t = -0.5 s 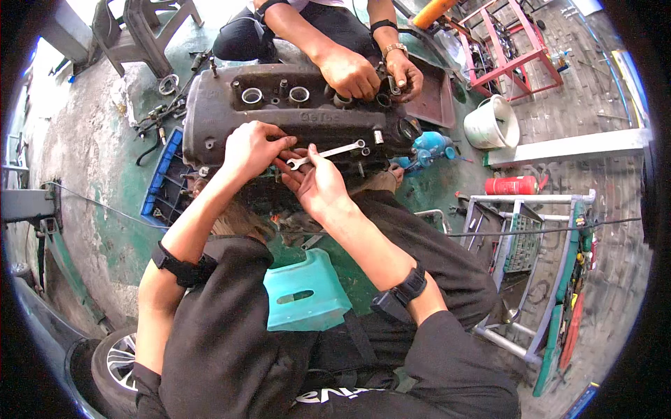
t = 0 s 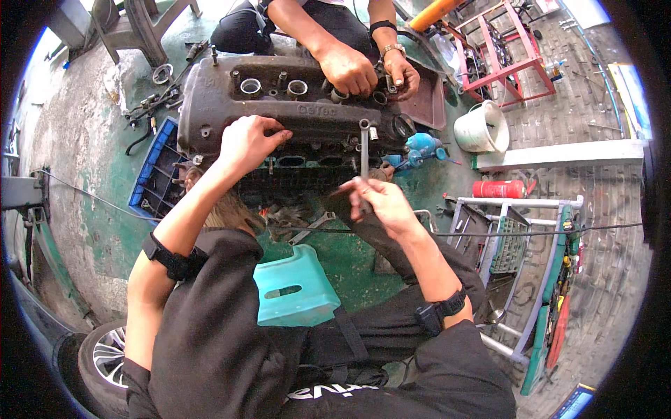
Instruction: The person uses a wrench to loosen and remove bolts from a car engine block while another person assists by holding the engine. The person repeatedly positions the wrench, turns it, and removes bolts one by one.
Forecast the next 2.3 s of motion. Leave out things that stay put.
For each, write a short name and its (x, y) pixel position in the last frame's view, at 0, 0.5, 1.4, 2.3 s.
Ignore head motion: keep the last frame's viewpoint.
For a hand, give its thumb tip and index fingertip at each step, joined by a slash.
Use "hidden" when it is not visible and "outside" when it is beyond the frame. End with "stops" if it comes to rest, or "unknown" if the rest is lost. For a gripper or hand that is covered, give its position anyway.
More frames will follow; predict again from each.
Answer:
silver combination wrench: (365, 162) (378, 159) (342, 168) (379, 158)
right hand: (358, 178)/(343, 189) (391, 163)/(388, 182) (335, 166)/(324, 180) (389, 164)/(386, 177)

